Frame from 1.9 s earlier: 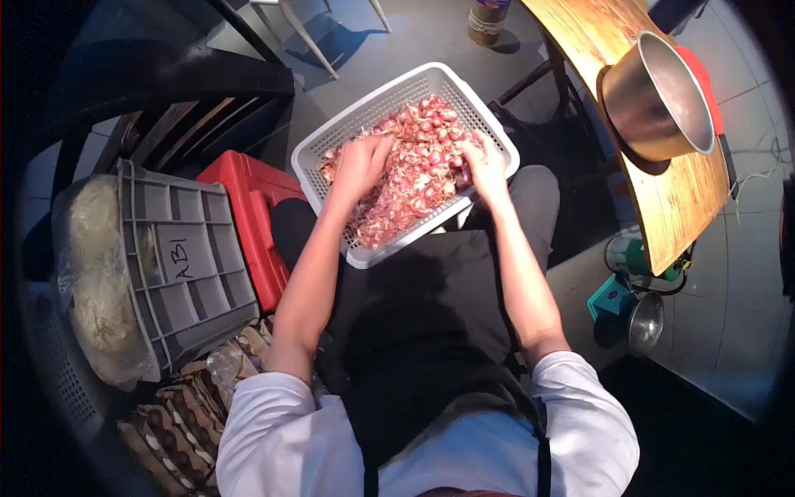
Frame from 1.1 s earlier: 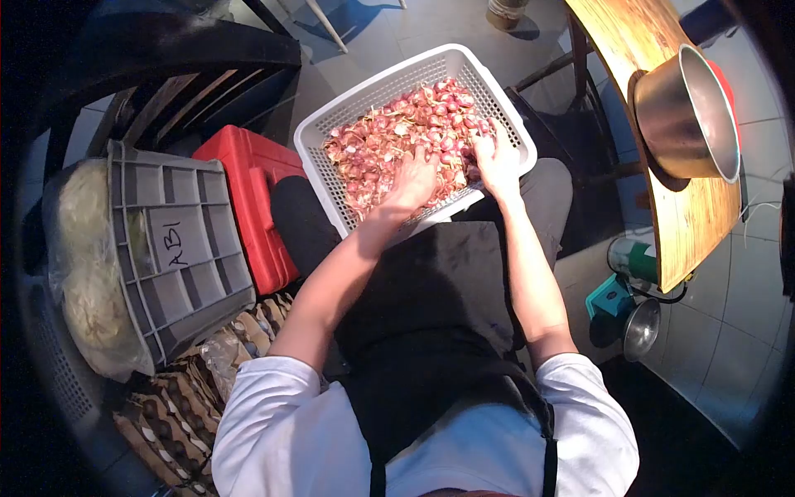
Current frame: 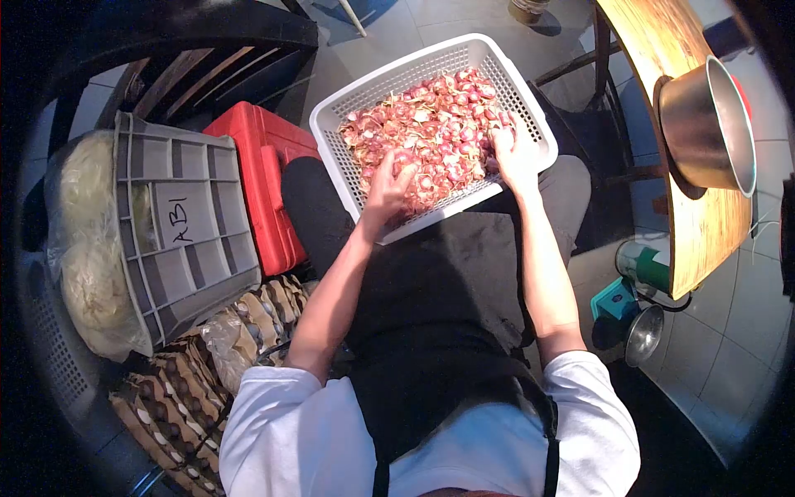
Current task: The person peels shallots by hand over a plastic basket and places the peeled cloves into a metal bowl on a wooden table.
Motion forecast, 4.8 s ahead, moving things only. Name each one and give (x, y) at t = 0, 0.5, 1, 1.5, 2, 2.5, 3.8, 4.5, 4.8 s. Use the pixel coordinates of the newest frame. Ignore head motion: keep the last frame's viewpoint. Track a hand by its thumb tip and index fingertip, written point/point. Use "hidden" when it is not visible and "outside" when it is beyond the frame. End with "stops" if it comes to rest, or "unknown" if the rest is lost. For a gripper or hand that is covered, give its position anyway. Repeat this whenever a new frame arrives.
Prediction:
left hand: (414, 169)/(411, 159) (412, 168)/(412, 156) (408, 165)/(406, 153) (412, 160)/(409, 149) (413, 167)/(412, 170) (407, 161)/(411, 155) (397, 154)/(408, 168) (400, 160)/(400, 164) (404, 161)/(403, 166)

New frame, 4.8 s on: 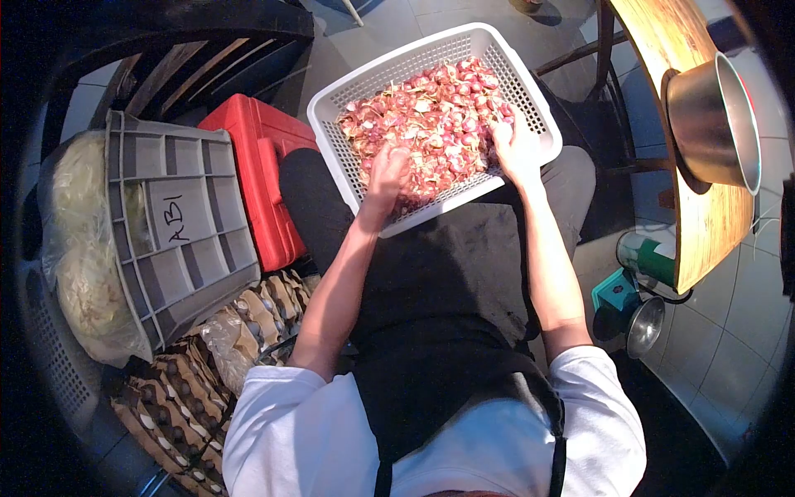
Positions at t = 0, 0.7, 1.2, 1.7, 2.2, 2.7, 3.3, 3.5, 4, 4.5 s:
shallot: hidden (412, 153) (409, 147) (382, 147) (414, 149) (408, 157) (396, 154) (396, 151) (394, 151) (401, 156)
left hand: (406, 152)/(405, 157) (418, 163)/(412, 143) (419, 157)/(416, 158) (383, 147)/(388, 142) (411, 156)/(415, 149) (407, 155)/(409, 143) (384, 156)/(391, 145) (385, 156)/(387, 141) (383, 154)/(385, 145) (393, 158)/(393, 149)
right hand: (497, 123)/(511, 103) (491, 125)/(504, 105) (411, 149)/(430, 128) (427, 137)/(436, 123) (421, 136)/(427, 122) (436, 133)/(436, 123) (412, 161)/(414, 141) stops

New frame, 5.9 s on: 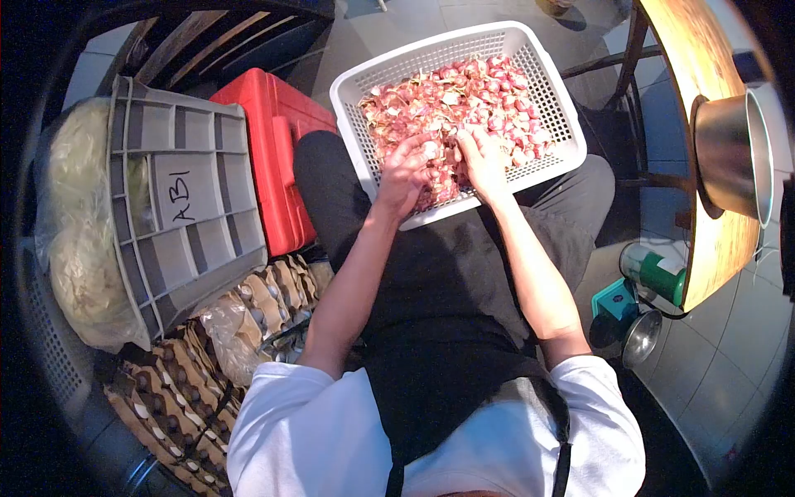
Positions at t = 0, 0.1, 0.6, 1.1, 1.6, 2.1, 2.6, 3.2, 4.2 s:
left hand: (423, 151)/(428, 137) (422, 150)/(426, 135) (411, 142)/(419, 142) stops
right hand: (461, 133)/(458, 132) (459, 135)/(463, 123) (441, 150)/(441, 135) (436, 159)/(436, 142) (437, 158)/(436, 146) (435, 158)/(437, 143) (436, 157)/(436, 144) (437, 158)/(437, 144) (437, 157)/(440, 138)

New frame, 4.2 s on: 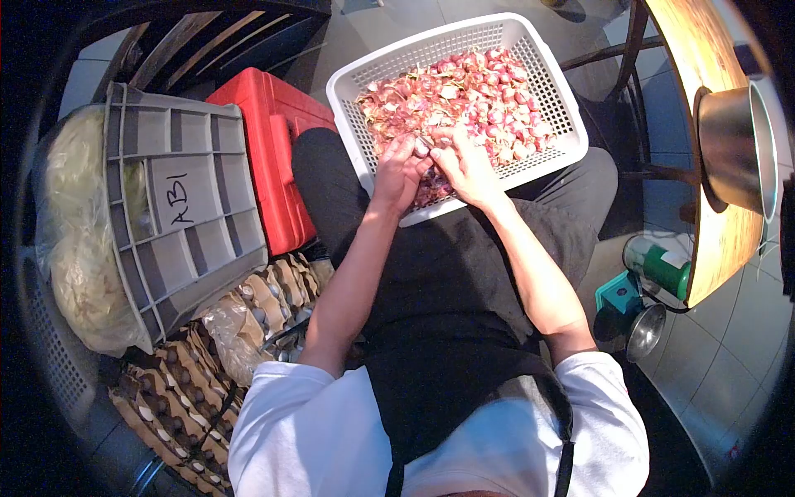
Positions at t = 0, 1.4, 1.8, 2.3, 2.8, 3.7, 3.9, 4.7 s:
small paring knife: (429, 143) (432, 144) (442, 132) (430, 139) (434, 138) (444, 129) (443, 129) (437, 132)
right hand: (436, 152)/(439, 132) (439, 151)/(434, 142) (448, 137)/(443, 130) (439, 146)/(439, 129) (443, 144)/(439, 136) (454, 135)/(449, 127) (456, 132)/(457, 120) (446, 139)/(444, 125)

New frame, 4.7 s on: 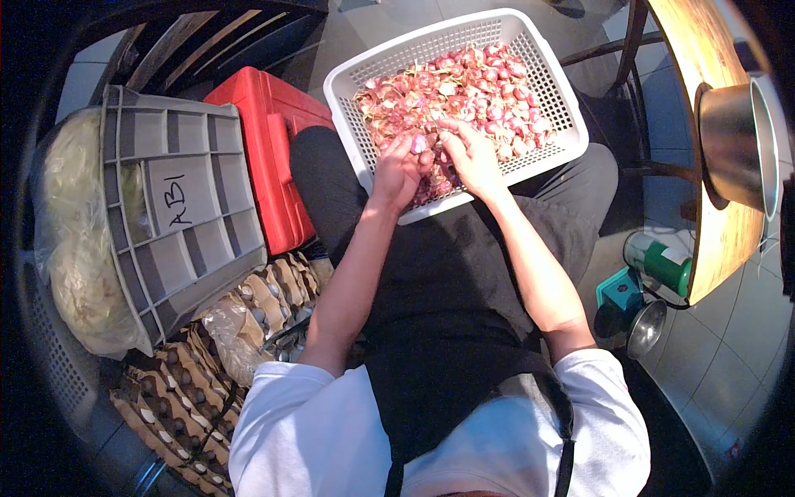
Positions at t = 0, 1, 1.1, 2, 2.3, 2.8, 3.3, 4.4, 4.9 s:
small paring knife: (436, 129) (426, 142) (426, 142) (434, 135) (430, 139) (442, 130) (433, 136) stops
right hand: (444, 136)/(442, 122) (432, 152)/(432, 129) (433, 150)/(432, 128) (441, 142)/(436, 128) (438, 147)/(435, 132) (448, 134)/(446, 120) (440, 143)/(437, 129) (439, 145)/(437, 133) (444, 139)/(442, 123)

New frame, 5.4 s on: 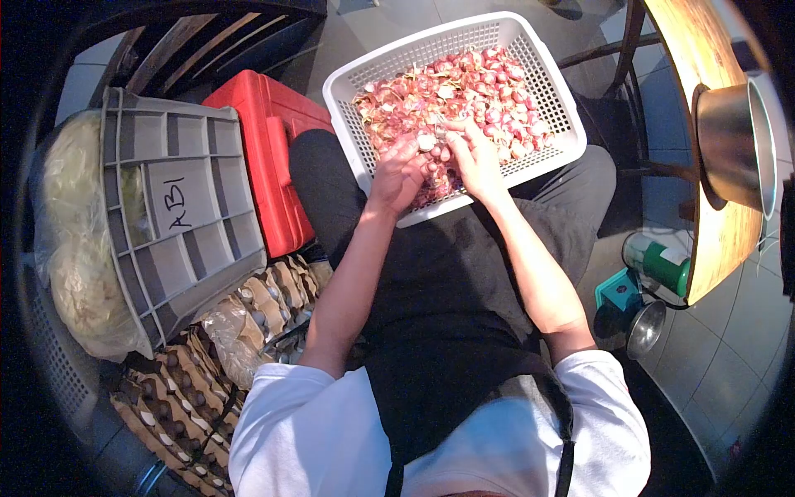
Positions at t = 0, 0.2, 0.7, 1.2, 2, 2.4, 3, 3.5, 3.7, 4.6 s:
small paring knife: (441, 132) (435, 130) (428, 138) (429, 138) (429, 138) (442, 130) (425, 143) (433, 136) stops
right hand: (448, 138)/(444, 128) (444, 141)/(442, 121) (435, 148)/(433, 124) (437, 148)/(432, 132) (438, 147)/(437, 126) (451, 137)/(445, 123) (435, 151)/(430, 131) (442, 143)/(434, 132) stops

